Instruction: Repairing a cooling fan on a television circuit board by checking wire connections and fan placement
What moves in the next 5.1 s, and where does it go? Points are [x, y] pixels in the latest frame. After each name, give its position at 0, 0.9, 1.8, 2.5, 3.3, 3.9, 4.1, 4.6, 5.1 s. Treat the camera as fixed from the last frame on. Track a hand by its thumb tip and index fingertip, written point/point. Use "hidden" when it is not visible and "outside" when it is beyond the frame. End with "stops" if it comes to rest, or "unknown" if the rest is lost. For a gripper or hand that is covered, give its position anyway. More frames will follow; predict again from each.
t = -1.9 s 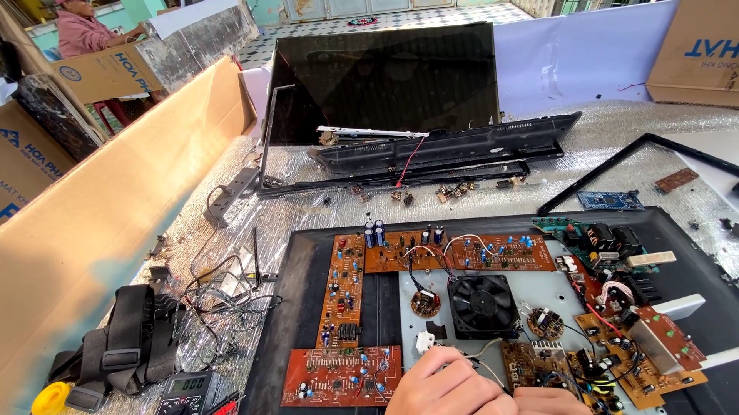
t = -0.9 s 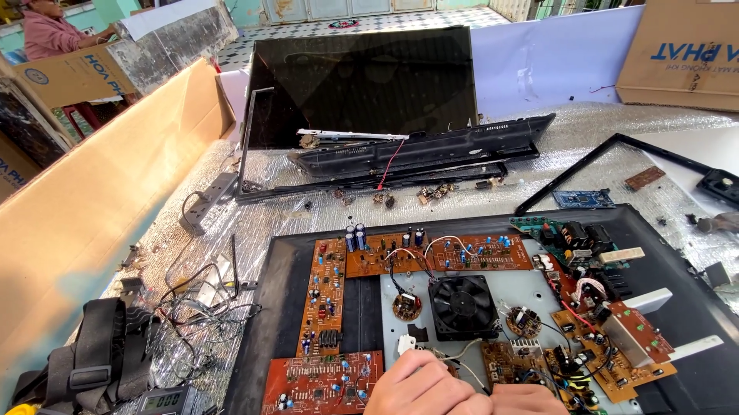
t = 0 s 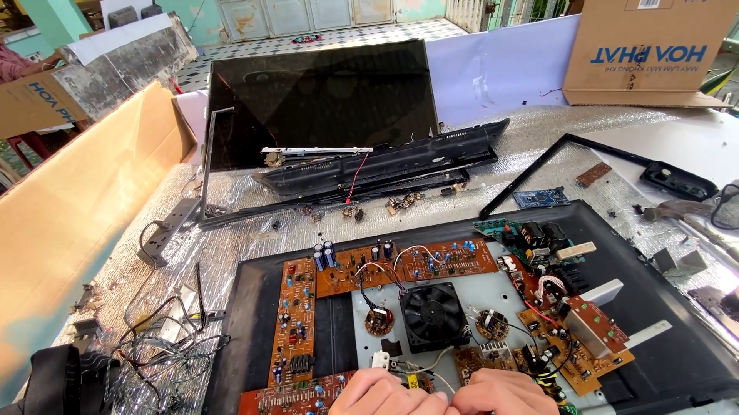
left hand: [452, 410]/[438, 398] [460, 412]/[442, 399] outside/[441, 402] [458, 408]/[439, 407] [460, 407]/[443, 408] outside/[442, 397] outside/[449, 399] outside/[452, 403] [465, 411]/[461, 407]
right hand: [443, 392]/[451, 406] [445, 390]/[453, 412] [449, 395]/[451, 409] [454, 392]/[451, 408] [455, 391]/[452, 408] outside/[446, 414] outside outside outside

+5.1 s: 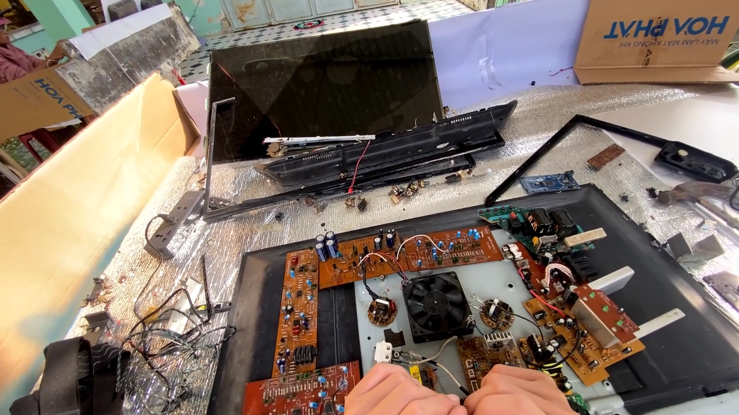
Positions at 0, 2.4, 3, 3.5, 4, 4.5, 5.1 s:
left hand: [464, 406]/[461, 400] [452, 391]/outside [457, 391]/outside [460, 396]/outside [464, 408]/outside [464, 405]/outside [468, 414]/outside

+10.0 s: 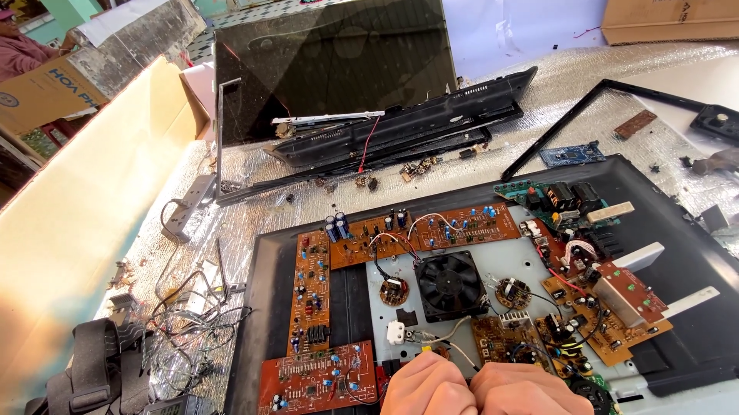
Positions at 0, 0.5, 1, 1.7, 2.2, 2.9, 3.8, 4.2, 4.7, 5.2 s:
left hand: [481, 396]/[466, 410] [460, 376]/[455, 403] [474, 377]/[452, 399] [460, 377]/[451, 398] [461, 375]/[450, 399] [471, 380]/[457, 399] [456, 366]/[455, 396] [466, 373]/[459, 400] stops
right hand: [482, 396]/outside [466, 401]/[460, 411] [468, 393]/[465, 403] [468, 383]/[465, 401] [466, 392]/[464, 397] [476, 391]/[473, 401] [468, 403]/[461, 410] [469, 414]/[465, 405] [486, 411]/[473, 410] [485, 407]/[474, 406]

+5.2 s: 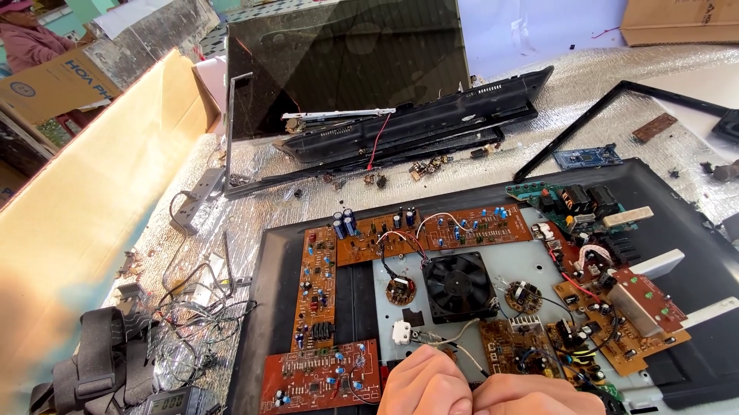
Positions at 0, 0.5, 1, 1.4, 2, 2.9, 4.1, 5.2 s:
left hand: [473, 382]/[467, 404] [474, 381]/[467, 407] [477, 394]/[471, 407] [478, 393]/[469, 406] [481, 393]/[471, 405] [475, 397]/[475, 398] [480, 399]/[474, 400] [469, 372]/[450, 393]

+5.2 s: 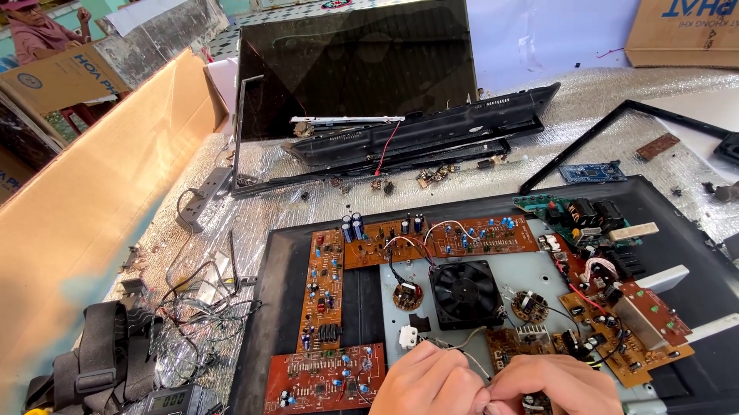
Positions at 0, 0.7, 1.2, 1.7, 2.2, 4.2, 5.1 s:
thin electrical wire: [486, 388] [479, 376] [475, 369] [473, 368] [473, 369] hidden hidden
left hand: [482, 375]/[463, 395] [476, 369]/[465, 385] [477, 366]/[470, 375] [475, 365]/[469, 375] [473, 364]/[470, 376] outside outside
right hand: [481, 381]/[487, 402] [503, 402]/[509, 369] [485, 379]/[503, 361] [478, 376]/[498, 361] [477, 375]/[497, 362] [487, 414]/outside outside

